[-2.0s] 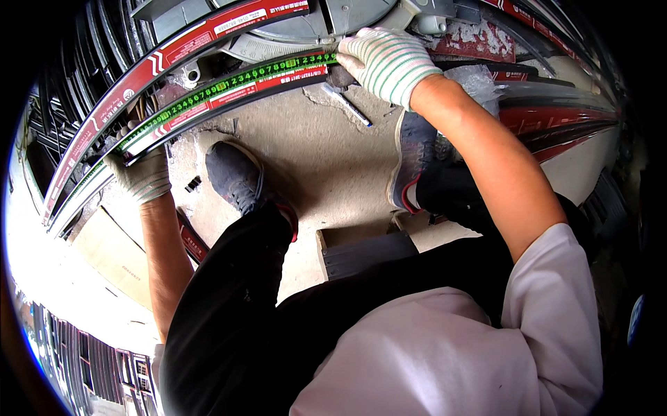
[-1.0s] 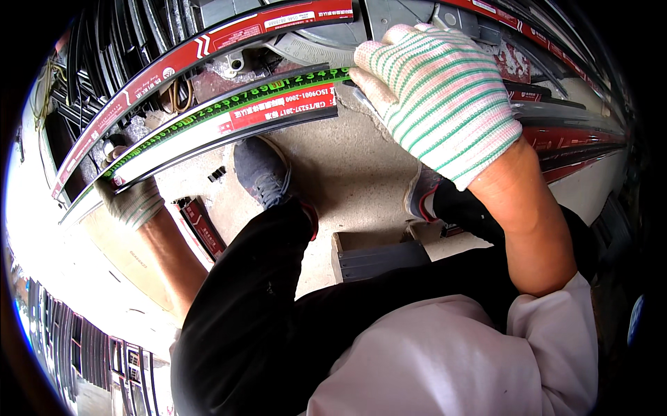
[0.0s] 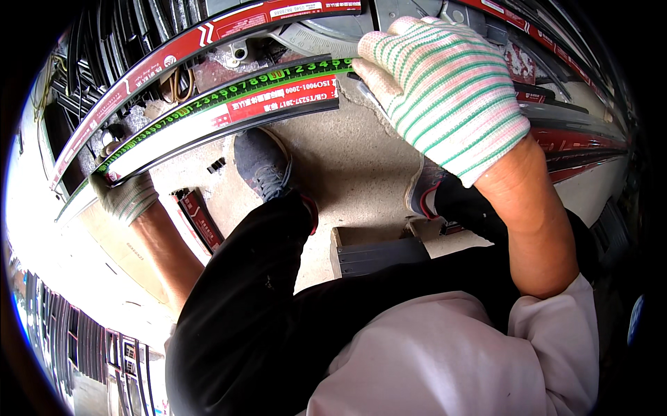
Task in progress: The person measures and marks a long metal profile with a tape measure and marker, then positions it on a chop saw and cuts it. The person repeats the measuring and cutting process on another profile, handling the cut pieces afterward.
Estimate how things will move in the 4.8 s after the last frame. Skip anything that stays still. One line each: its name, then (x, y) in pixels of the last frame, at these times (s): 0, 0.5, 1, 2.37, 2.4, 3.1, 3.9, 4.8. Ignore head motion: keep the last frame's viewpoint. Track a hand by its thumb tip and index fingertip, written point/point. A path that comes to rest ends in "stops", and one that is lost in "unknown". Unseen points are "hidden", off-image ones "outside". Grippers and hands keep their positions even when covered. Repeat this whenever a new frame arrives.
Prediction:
metal profile with red label film: (179, 135) (183, 135) (183, 139) (185, 149) (185, 150) (173, 175) (176, 180) (161, 183)
black tape measure with green blade: (351, 66) (351, 69) (349, 72) (346, 89) (344, 89) (372, 140) (345, 127) (365, 120)
left hand: (93, 179)/(100, 159) (96, 180)/(104, 159) (97, 180)/(105, 162) (101, 186)/(109, 165) (101, 187)/(110, 165) (115, 179)/(128, 169) (122, 184)/(141, 169) (134, 177)/(149, 169)
right hand: (363, 62)/(380, 48) (363, 66)/(377, 50) (358, 69)/(375, 55) (353, 86)/(368, 72) (353, 87)/(368, 72) (365, 148)/(364, 125) (336, 131)/(342, 133) (353, 121)/(350, 109)

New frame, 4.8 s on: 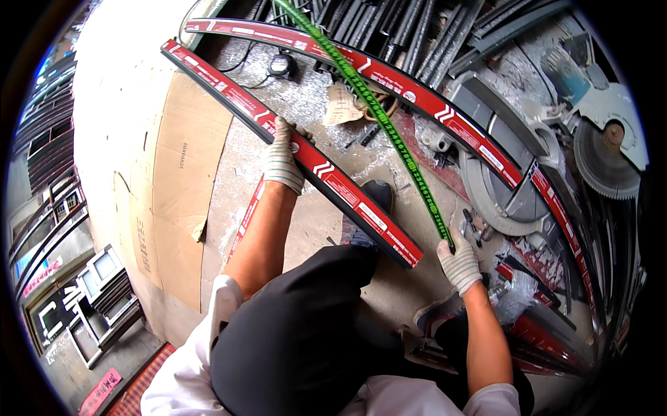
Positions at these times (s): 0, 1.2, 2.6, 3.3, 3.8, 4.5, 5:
metal profile with red label film: (292, 146) (297, 145) (266, 121) (259, 80) hidden (620, 126) hidden
metal profile with red label film: (401, 88) (401, 88) (401, 88) (509, 47) hidden hidden hidden
left hand: (281, 117)/(292, 126) (284, 116)/(295, 123) (281, 109)/(283, 113) (244, 30)/(246, 34) unknown
right hand: (444, 241)/(446, 230) (443, 260)/(442, 238) (421, 114)/(438, 77) (505, 127)/(521, 110) unknown

